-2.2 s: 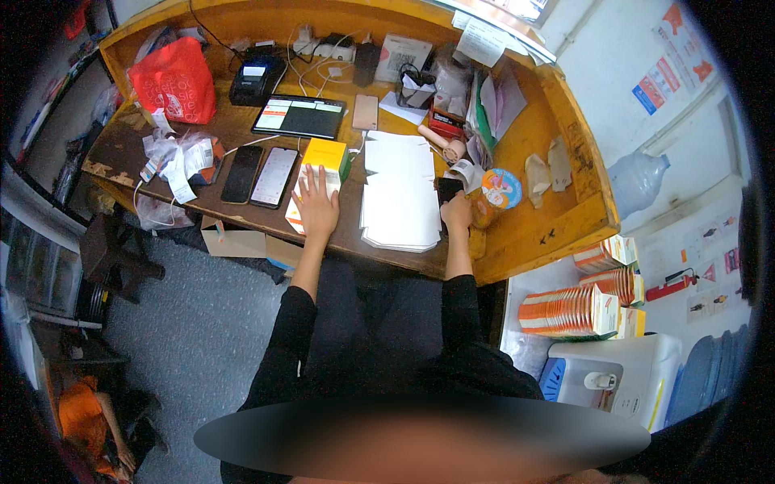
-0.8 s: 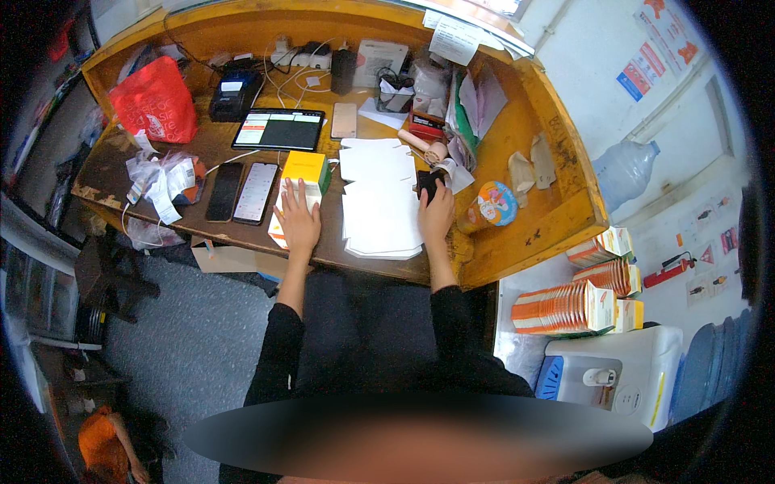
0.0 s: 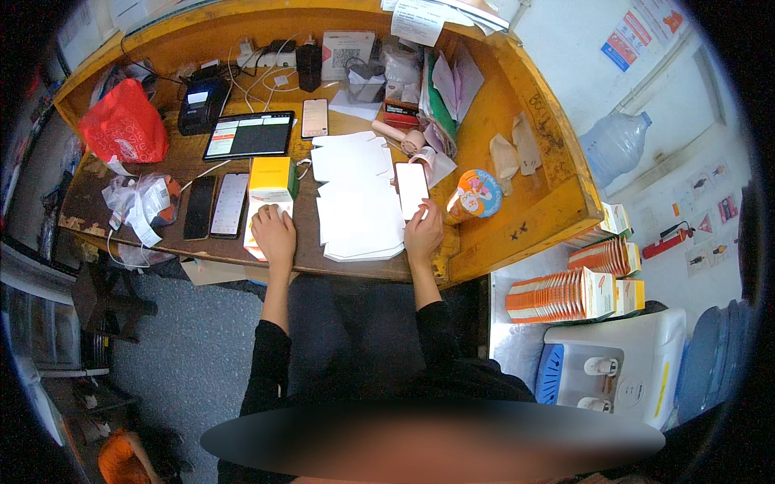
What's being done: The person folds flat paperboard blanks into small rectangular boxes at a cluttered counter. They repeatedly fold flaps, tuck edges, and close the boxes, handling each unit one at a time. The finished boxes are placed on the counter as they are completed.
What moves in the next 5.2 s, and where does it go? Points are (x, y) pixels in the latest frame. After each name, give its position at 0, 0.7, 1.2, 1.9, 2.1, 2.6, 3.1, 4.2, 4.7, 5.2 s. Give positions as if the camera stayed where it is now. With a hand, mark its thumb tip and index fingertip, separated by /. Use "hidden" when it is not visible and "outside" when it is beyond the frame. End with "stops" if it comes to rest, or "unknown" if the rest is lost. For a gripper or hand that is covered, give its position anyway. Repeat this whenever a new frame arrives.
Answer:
right hand: (423, 208)/(425, 199) (428, 208)/(429, 201) (430, 214)/(431, 204) (425, 213)/(431, 196) (424, 215)/(430, 199) (421, 213)/(428, 196) (430, 216)/(436, 204) (418, 214)/(421, 199) (402, 209)/(422, 188) (401, 208)/(422, 187)

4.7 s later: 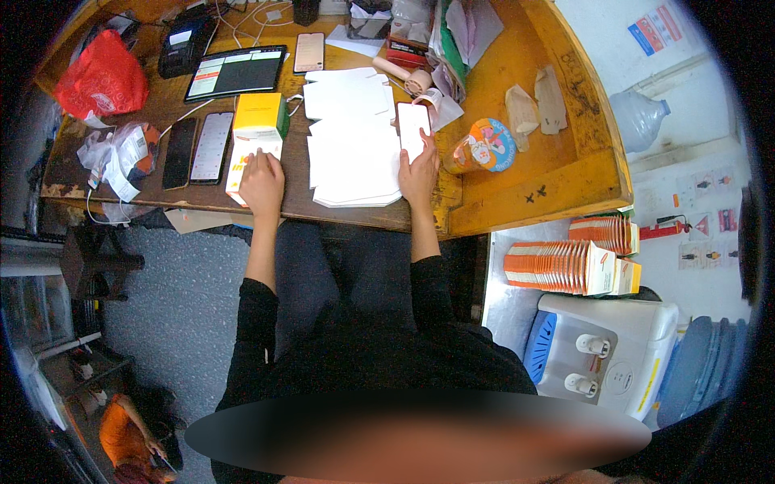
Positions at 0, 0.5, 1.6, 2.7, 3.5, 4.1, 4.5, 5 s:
right hand: (402, 152)/(425, 132) (401, 151)/(426, 131) (417, 157)/(424, 140) (419, 152)/(428, 131) (428, 175)/(429, 165) (422, 175)/(429, 155) (419, 164)/(424, 140) (420, 155)/(432, 130)

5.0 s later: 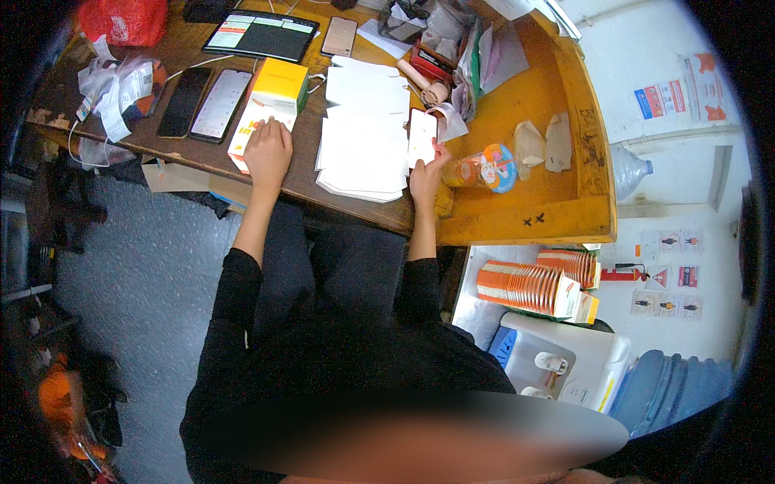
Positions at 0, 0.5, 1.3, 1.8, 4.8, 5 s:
left hand: (281, 125)/(275, 125) (282, 124)/(276, 126) (280, 125)/(274, 129) (280, 126)/(275, 127) (124, 457)/(67, 435) (141, 477)/(96, 456)
right hand: (420, 161)/(436, 141) (370, 180)/(381, 157) (418, 184)/(430, 175) (417, 171)/(432, 154) (432, 168)/(439, 160) (431, 171)/(439, 162)

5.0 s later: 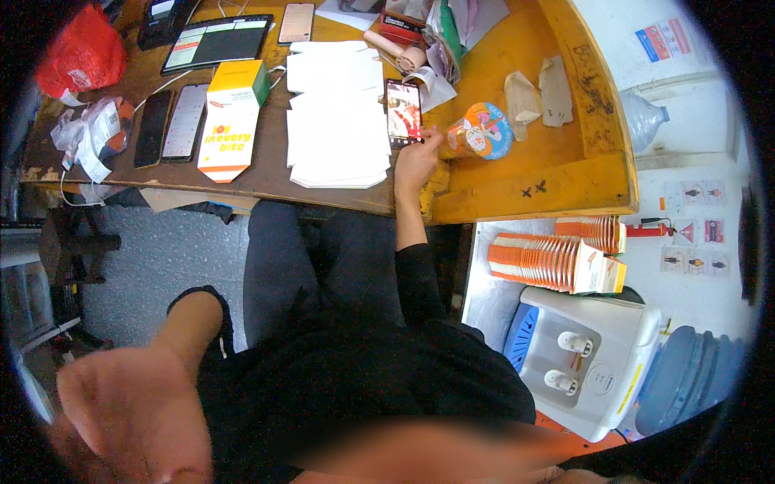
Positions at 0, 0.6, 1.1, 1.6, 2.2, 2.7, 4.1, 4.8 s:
yellow, green and orange paperboard box blank with white back: (338, 113) (338, 113) (338, 113) (338, 113) (338, 113) (338, 113) (190, 108) (195, 236)
right hand: (421, 143)/(428, 132) (414, 138)/(425, 120) (411, 138)/(421, 116) (413, 140)/(420, 118) (403, 140)/(408, 118) (421, 142)/(424, 132) (406, 142)/(413, 119) (391, 134)/(413, 109)

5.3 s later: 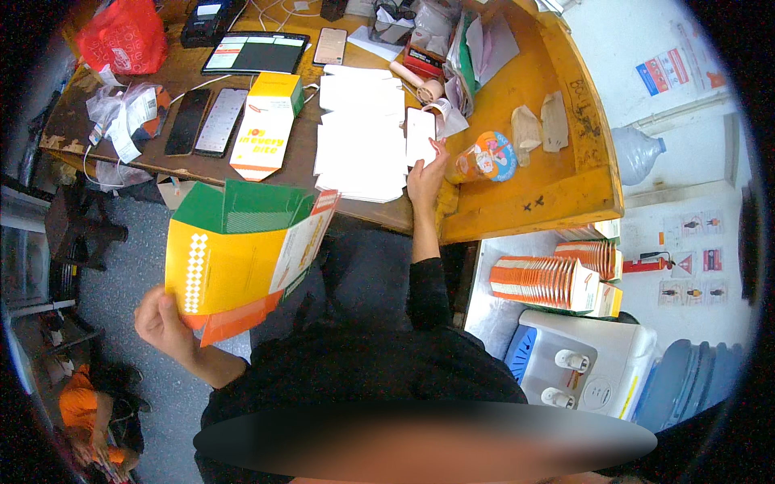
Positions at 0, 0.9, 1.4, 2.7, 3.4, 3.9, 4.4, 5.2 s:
yellow, green and orange paperboard box blank with white back: (248, 260) (308, 361) (309, 356) (314, 356) (304, 350) (305, 347) (304, 347) (293, 352)
left hand: (163, 291)/(169, 284) (246, 412)/(264, 401) (248, 410)/(268, 400) (241, 408)/(260, 397) (234, 404)/(256, 394) (232, 402)/(254, 390) (231, 402)/(255, 390) (224, 400)/(241, 396)
right hand: (422, 160)/(435, 141) (436, 178)/(442, 165) (428, 177)/(435, 161) (417, 171)/(429, 152) (427, 175)/(439, 161) (420, 172)/(437, 156) (418, 172)/(436, 155) (420, 166)/(434, 148)

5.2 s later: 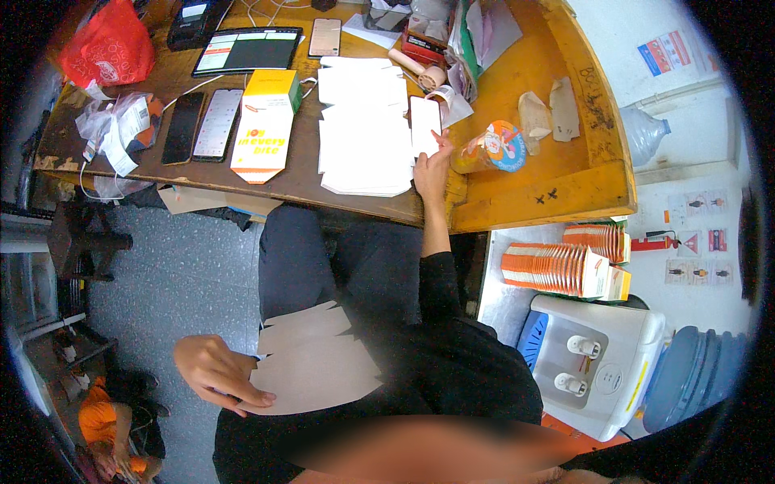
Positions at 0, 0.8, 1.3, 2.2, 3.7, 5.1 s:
yellow, green and orange paperboard box blank with white back: (314, 361) (257, 247) (233, 239) (199, 239) (224, 237) (228, 271)
left hand: (247, 411)/(265, 407) (207, 270)/(213, 265) (245, 275)/(238, 271) (253, 261)/(236, 254) (283, 272)/(287, 270) (277, 269)/(282, 266)
right hand: (426, 155)/(440, 136) (325, 257)/(335, 227) (289, 248)/(287, 240) (280, 275)/(253, 254) (303, 266)/(301, 263) (289, 269)/(287, 266)

